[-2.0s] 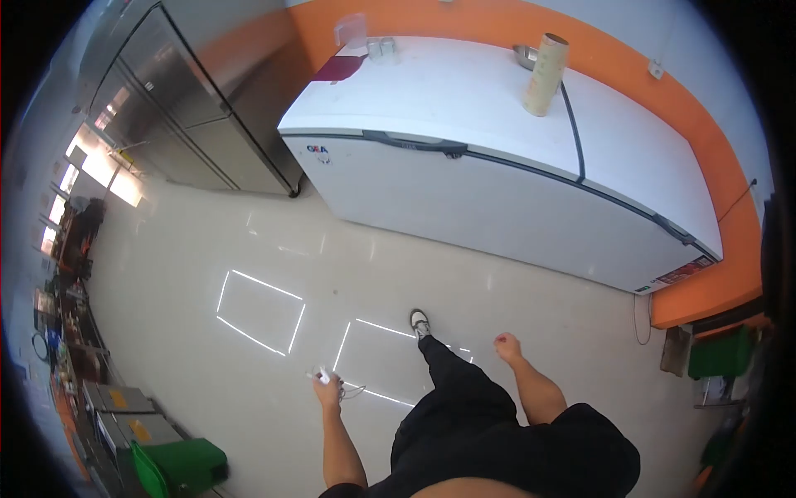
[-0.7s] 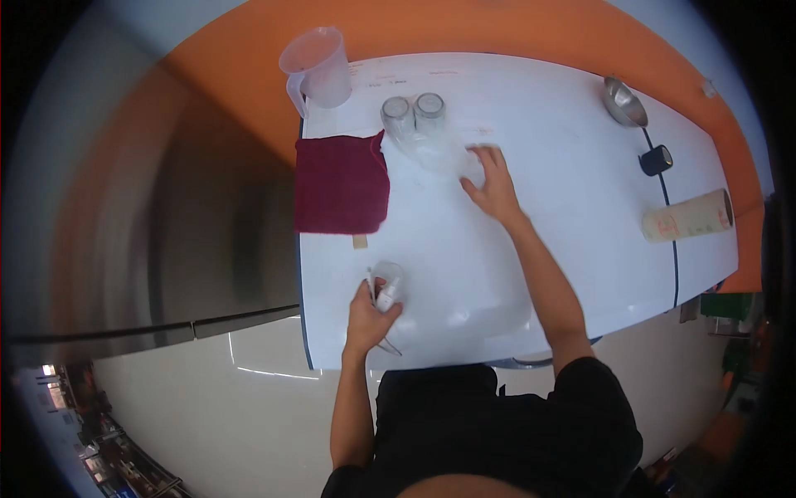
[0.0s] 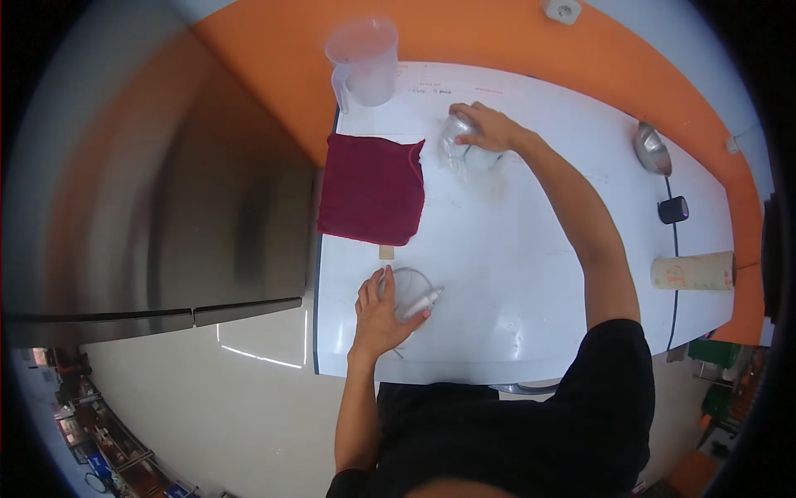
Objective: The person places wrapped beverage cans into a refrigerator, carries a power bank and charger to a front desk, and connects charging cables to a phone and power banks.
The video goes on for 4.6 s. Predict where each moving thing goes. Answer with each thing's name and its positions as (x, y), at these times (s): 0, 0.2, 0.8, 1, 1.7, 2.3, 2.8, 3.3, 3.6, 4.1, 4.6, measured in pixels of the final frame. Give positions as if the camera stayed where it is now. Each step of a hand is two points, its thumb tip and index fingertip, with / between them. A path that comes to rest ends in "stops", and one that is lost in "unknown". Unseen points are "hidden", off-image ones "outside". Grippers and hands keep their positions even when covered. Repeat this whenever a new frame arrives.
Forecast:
plastic-wrapped pair of cans: (468, 142) (476, 164) (315, 249) (210, 401) (137, 430) (85, 382) (72, 342) (74, 334) (83, 338) (67, 322) (54, 206)
stainless steel refrigerator door: (76, 296) (76, 296) (76, 296) (76, 296) (76, 296) (76, 296) (74, 264) (109, 383) (184, 481) (125, 435) (125, 435)
left hand: (427, 317)/(387, 271) (415, 318)/(378, 279) (277, 357)/(278, 313) (182, 443)/(189, 396) (130, 451)/(128, 430) (80, 394)/(79, 381) (67, 356)/(67, 344) (67, 347)/(68, 333) (73, 349)/(76, 337) (61, 336)/(59, 315) (53, 229)/(59, 196)
right hand: (461, 143)/(452, 114) (468, 152)/(469, 130) (288, 273)/(264, 217) (188, 430)/(158, 400) (115, 455)/(100, 438) (88, 339)/(82, 320) (95, 309)/(95, 293) (119, 380)/(125, 375) (138, 445)/(146, 458) (62, 346)/(57, 341) (46, 228)/(37, 201)

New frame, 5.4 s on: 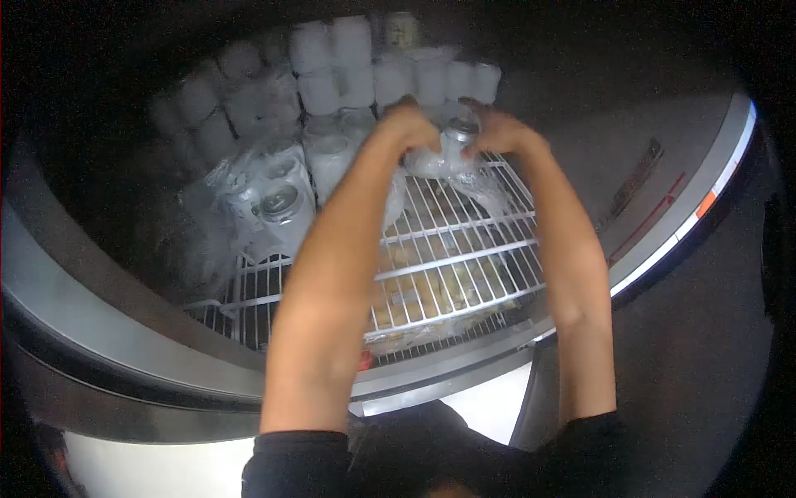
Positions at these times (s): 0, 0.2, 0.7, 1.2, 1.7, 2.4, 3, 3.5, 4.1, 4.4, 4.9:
white charger with cable: (630, 285) (630, 285) (630, 285) (630, 285) (630, 285) (630, 285) (630, 285) (628, 281) (685, 282) (698, 312) (692, 353)
black portable speaker: hidden hidden hidden hidden (666, 211) (666, 211) (666, 211) (666, 211) (665, 207) (651, 210) (693, 317)
left hand: (437, 145)/(413, 123) (470, 67)/(423, 44) (323, 480)/(319, 469) (281, 481)/(281, 478) outside/(324, 492) (568, 466)/(570, 455) (650, 290)/(636, 267) (632, 286)/(627, 274) (690, 278)/(679, 275) (701, 303)/(692, 306) (696, 349)/(688, 356)
right hand: (467, 157)/(467, 103) (509, 100)/(532, 48) outside/(619, 463) outside outside outside (611, 460)/(609, 460) (682, 280)/(682, 276) (657, 206)/(664, 204) (648, 210)/(653, 204) (695, 312)/(687, 305)

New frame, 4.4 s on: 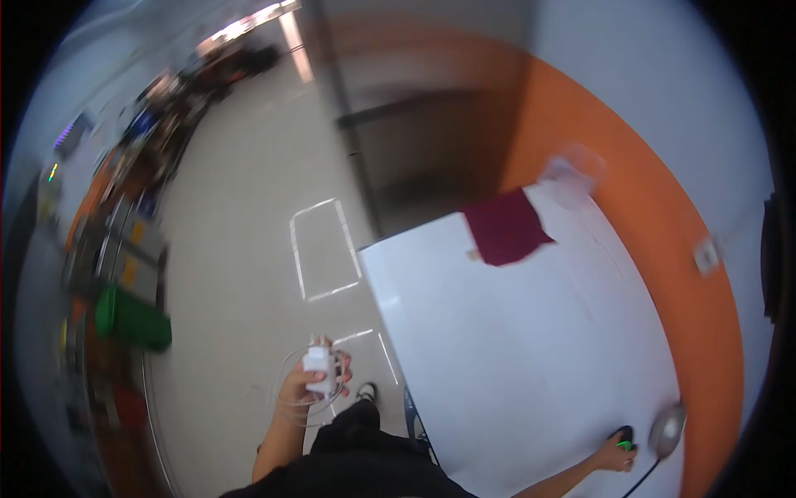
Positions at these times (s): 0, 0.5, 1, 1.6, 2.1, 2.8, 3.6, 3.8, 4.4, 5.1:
white charger with cable: (318, 370) (265, 320) (222, 199) (212, 132) (207, 107) (229, 80) (240, 61) (249, 57) (248, 53) (239, 54)
black portable speaker: (622, 439) (305, 276) (235, 176) (220, 118) (214, 99) (236, 75) (246, 59) (255, 55) (253, 51) (242, 51)
left hand: (332, 386)/(338, 352) (258, 312)/(264, 296) (217, 184)/(225, 186) (208, 122)/(214, 126) (209, 99)/(209, 104) (231, 75)/(230, 78) (242, 58)/(244, 60) (250, 54)/(252, 56) (250, 50)/(250, 52) (239, 51)/(240, 54)
right hand: (622, 433)/(634, 445) (308, 284)/(330, 252) (235, 169)/(243, 160) (220, 111)/(226, 110) (217, 93)/(219, 96) (236, 73)/(240, 73) (246, 58)/(251, 57) (254, 54)/(259, 54) (254, 50)/(257, 50) (243, 49)/(242, 49)

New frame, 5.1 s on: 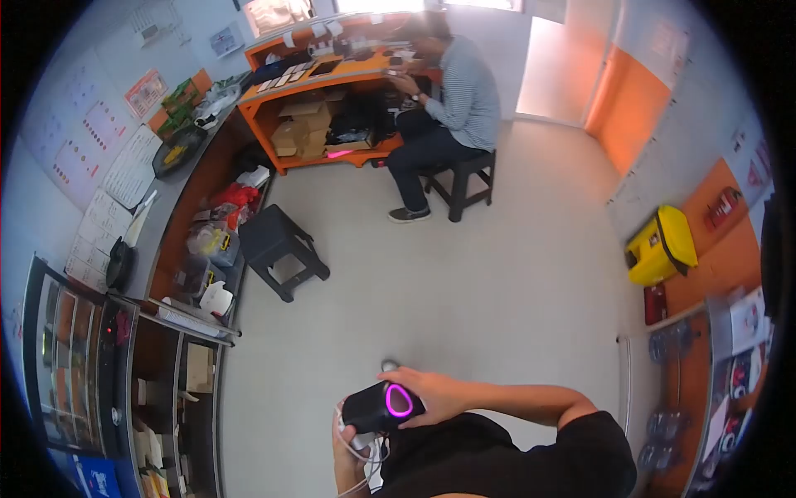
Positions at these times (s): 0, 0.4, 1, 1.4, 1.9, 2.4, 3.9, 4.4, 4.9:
white charger with cable: (361, 442) (282, 243) (271, 116) (280, 78) (295, 58) (299, 56) (336, 38) (332, 36) (328, 37)
black portable speaker: (379, 407) (298, 207) (280, 100) (324, 45) (371, 37) stops
left hand: (352, 427)/(356, 401) (271, 223)/(291, 224) (265, 109)/(278, 113) (281, 74)/(288, 79) (296, 54)/(299, 62) (302, 52)/(302, 59) (318, 44)/(320, 47) (299, 46)/(301, 46) (311, 52)/(312, 50)
right hand: (404, 426)/(381, 373) (302, 209)/(297, 173) (283, 98)/(281, 84) (318, 47)/(332, 42) (366, 41)/(376, 36) (339, 37)/(343, 37) (333, 34)/(331, 33) (333, 39)/(334, 37) (326, 39)/(327, 38)

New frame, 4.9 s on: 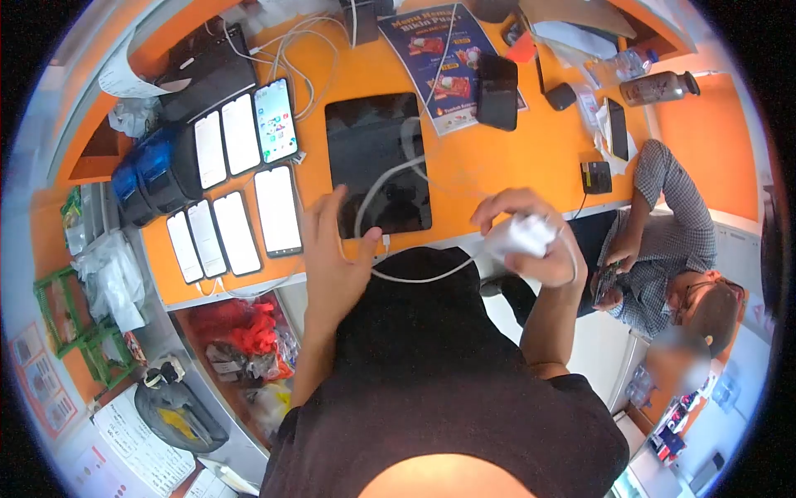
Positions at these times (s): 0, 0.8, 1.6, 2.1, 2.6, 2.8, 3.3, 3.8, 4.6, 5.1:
white charger with cable: (520, 238) (608, 125) (484, 72) (467, 64) (453, 58) (462, 70) (427, 128) (422, 78) (419, 69) (441, 78)
black power bank: (363, 17) (363, 17) (363, 17) (363, 17) (363, 17) (363, 17) (363, 17) (363, 17) (359, 38) outside
left hand: (369, 231)/(359, 202) (152, 340)/(148, 326) (261, 313)/(305, 294) unknown
right hand: (515, 269)/(496, 215) (576, 122)/(587, 104) outside unknown

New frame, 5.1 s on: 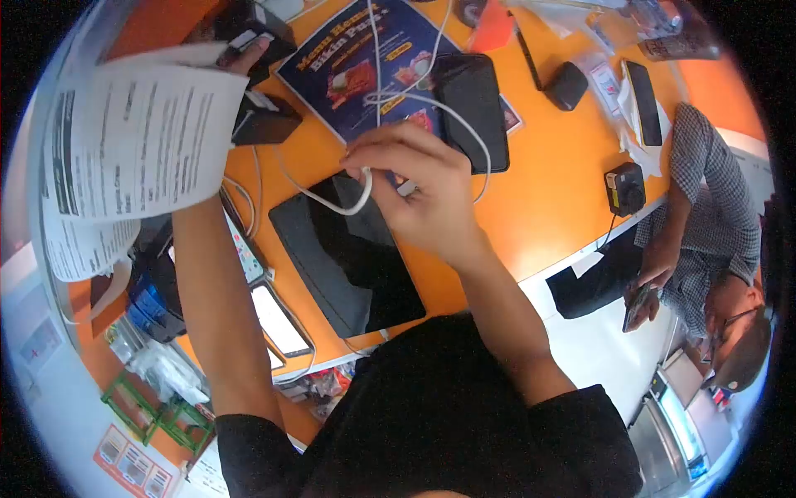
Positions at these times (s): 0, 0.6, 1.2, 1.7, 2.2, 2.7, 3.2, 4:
white charger with cable: (363, 193) (423, 151) (406, 117) (388, 121) (414, 116) (413, 121) (421, 132) (365, 132)
black power bank: (256, 35) (293, 38) (370, 83) (396, 81) (418, 80) (424, 82) (426, 84) (411, 77)
left hand: (249, 49)/(222, 27) (326, 43)/outside (366, 119)/(325, 54) (383, 104)/(323, 71) (399, 107)/(335, 77) (401, 114)/(338, 78) (405, 111)/(338, 84) (398, 133)/(337, 78)
right hand: (370, 166)/(359, 161) (429, 122)/(426, 105) (390, 81)/(389, 61) (367, 81)/(362, 66) (385, 88)/(381, 69) (387, 96)/(381, 79) (393, 108)/(385, 91) (382, 138)/(358, 80)

